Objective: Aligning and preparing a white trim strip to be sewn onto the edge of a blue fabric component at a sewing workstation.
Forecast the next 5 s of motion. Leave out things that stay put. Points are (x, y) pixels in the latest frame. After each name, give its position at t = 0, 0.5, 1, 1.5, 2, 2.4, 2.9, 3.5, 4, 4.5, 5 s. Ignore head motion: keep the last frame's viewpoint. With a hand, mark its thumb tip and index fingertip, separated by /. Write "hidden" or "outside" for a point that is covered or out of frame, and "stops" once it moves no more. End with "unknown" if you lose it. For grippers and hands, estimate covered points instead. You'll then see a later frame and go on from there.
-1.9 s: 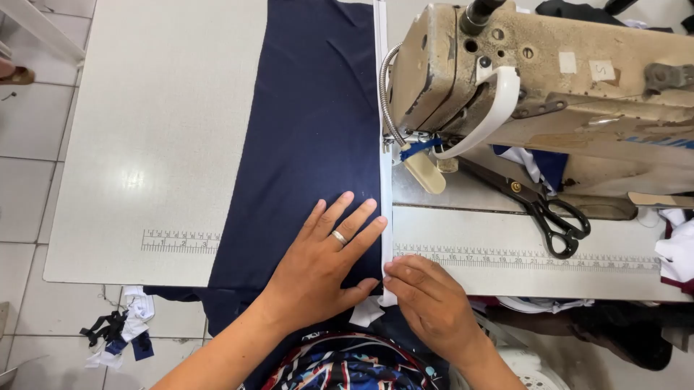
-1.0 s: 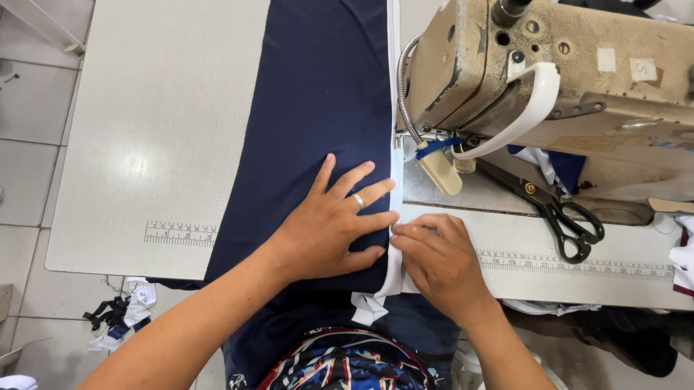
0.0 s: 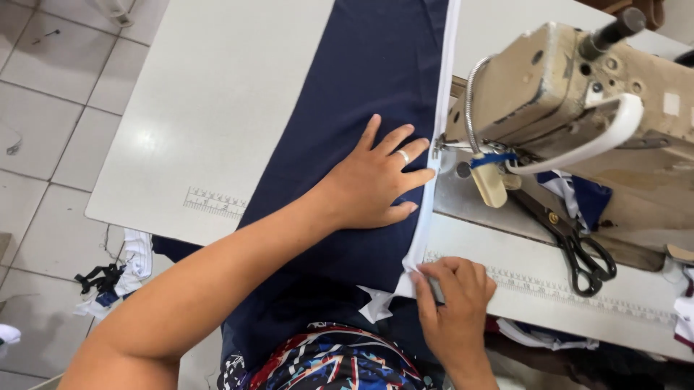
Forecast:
navy blue fabric panel: (352, 130) (368, 152) (370, 152) (366, 154) (365, 151) (362, 147) (355, 138) (369, 153) (362, 148) (358, 154) (356, 153)
white trim strip: (432, 179) (434, 199) (443, 197) (441, 194) (438, 188) (439, 189) (438, 180) (455, 191) (440, 195) (443, 195) (438, 193)
left hand: (410, 207)/(429, 174) (419, 305)/(416, 301) (421, 309)/(414, 309) (406, 280)/(435, 236) (408, 272)/(420, 248) (413, 240)/(425, 218) (418, 212)/(430, 190) (425, 274)/(421, 260) (420, 302)/(403, 302) (408, 267)/(435, 217) (408, 279)/(425, 253)
right hand: (416, 276)/(418, 271) (381, 375)/(393, 355) (435, 287)/(427, 283) (426, 286)/(422, 280) (428, 271)/(422, 268) (435, 243)/(426, 240) (436, 217)/(431, 218) (491, 284)/(490, 279) (431, 323)/(446, 308) (431, 290)/(428, 284) (423, 282)/(423, 278)

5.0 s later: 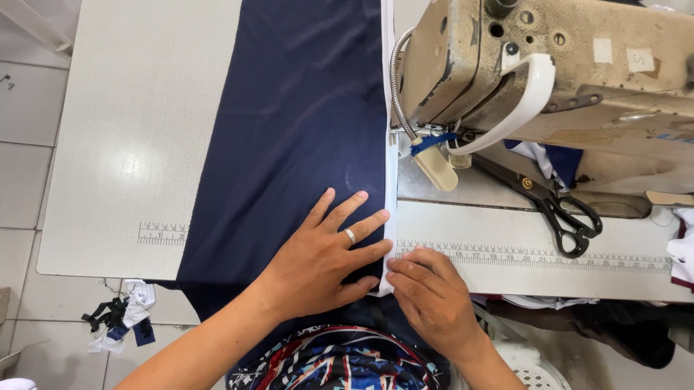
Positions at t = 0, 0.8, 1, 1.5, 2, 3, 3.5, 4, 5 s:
navy blue fabric panel: (298, 157) (293, 150) (291, 145) (289, 128) (300, 135) (288, 138) stops
white trim strip: (390, 184) (392, 175) (392, 168) (392, 158) (375, 153) (375, 153) (375, 153) (375, 153) (395, 170)
left hand: (376, 279)/(389, 249) (378, 229)/(381, 201) (378, 215)/(383, 186) (373, 200)/(388, 168) (301, 249)/(274, 182) (289, 250)/(269, 181) (293, 247)/(276, 189) (271, 247)/(245, 177) (386, 301)/(378, 304)
right hand: (392, 279)/(390, 276) (400, 223)/(392, 225) (398, 213)/(392, 213) (342, 332)/(324, 326) (326, 291)/(337, 252) (373, 286)/(379, 283) (358, 284)/(361, 286) (434, 266)/(428, 248) (387, 326)/(400, 347)

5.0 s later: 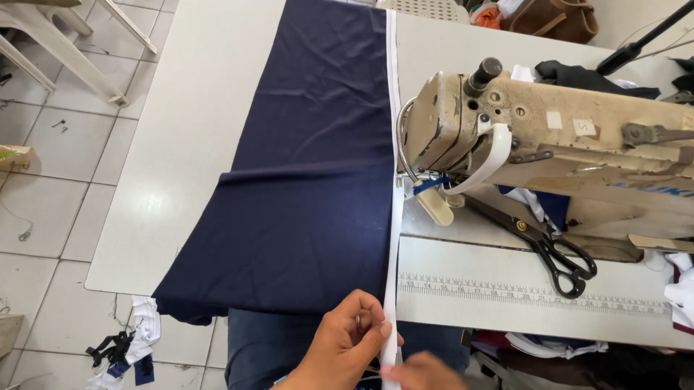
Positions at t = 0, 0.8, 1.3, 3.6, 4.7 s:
navy blue fabric panel: (312, 179) (315, 180) (313, 176) (291, 184) (304, 180)
white trim strip: (397, 206) (400, 209) (400, 206) (380, 208) (395, 211)
left hand: (389, 323)/(382, 326) (384, 307)/(393, 275) (386, 297)/(396, 270) (387, 349)/(373, 339) (380, 308)/(391, 285)
right hand: (391, 355)/(404, 378) (401, 313)/(394, 309) (407, 293)/(398, 291) (414, 367)/(412, 342) (400, 319)/(397, 319)

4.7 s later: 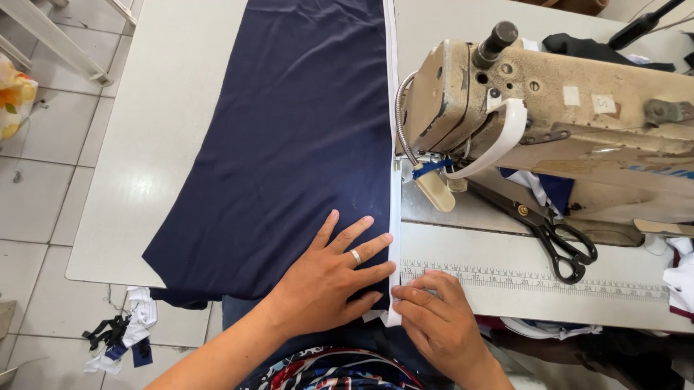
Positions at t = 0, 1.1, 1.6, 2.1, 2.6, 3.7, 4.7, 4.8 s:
navy blue fabric panel: (298, 163) (299, 148) (305, 156) (298, 160) (298, 160) (301, 154) (303, 131) (303, 134)
white trim strip: (396, 195) (398, 184) (400, 191) (394, 198) (396, 197) (398, 191) (398, 173) (397, 176)
left hand: (379, 295)/(391, 272) (378, 231)/(392, 210) (385, 258)/(392, 231) (388, 321)/(380, 323) (374, 292)/(375, 282) (384, 282)/(396, 248) (382, 231)/(396, 197) (382, 230)/(396, 196)
right hand: (399, 307)/(396, 307) (404, 243)/(399, 244) (418, 301)/(419, 298) (370, 387)/(379, 357) (402, 303)/(392, 300) (405, 279)/(395, 276) (406, 249)/(401, 237) (410, 273)/(409, 267)

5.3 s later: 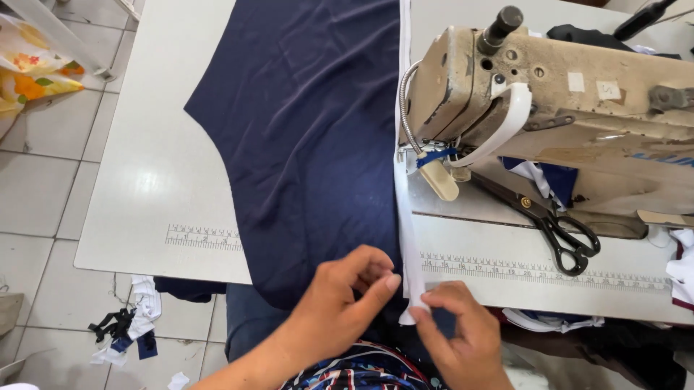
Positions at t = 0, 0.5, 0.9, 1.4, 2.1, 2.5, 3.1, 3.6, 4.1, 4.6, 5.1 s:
navy blue fabric panel: (309, 135) (310, 138) (308, 133) (310, 128) (309, 119) (313, 114) (319, 114) (313, 117) (310, 117) (312, 98) (312, 64)
white trim strip: (401, 173) (402, 183) (403, 176) (400, 175) (400, 164) (403, 157) (406, 159) (402, 160) (399, 157) (399, 135) (403, 73)
left hand: (396, 279)/(392, 274) (401, 293)/(384, 297) (385, 272)/(394, 227) (384, 282)/(397, 249) (386, 247)/(397, 214) (400, 249)/(394, 253) (401, 253)/(399, 257) (387, 246)/(394, 212) (383, 250)/(393, 233) (382, 222)/(395, 204) (383, 197)/(393, 178)
right hand: (416, 308)/(423, 299) (417, 293)/(421, 278) (417, 278)/(404, 275) (410, 279)/(398, 277) (413, 240)/(398, 240) (406, 234)/(400, 234) (402, 266)/(409, 254) (401, 267)/(405, 265) (399, 268)/(402, 266) (394, 237)/(399, 237) (395, 210)/(396, 211)

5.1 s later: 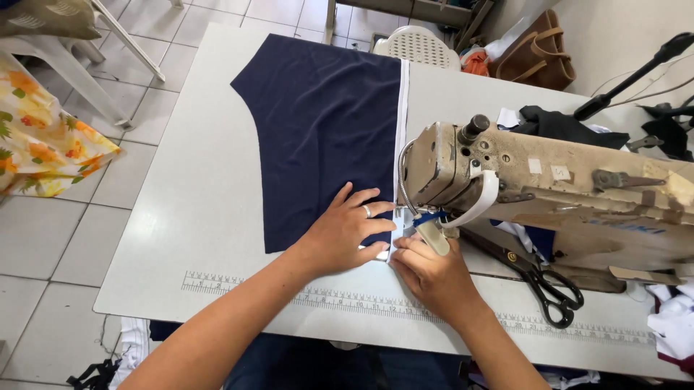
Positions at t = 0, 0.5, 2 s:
left hand: (383, 249)/(392, 232) (384, 232)/(391, 215) (398, 241)/(393, 244)
right hand: (394, 260)/(395, 261) (393, 248)/(394, 247) (437, 256)/(447, 252)

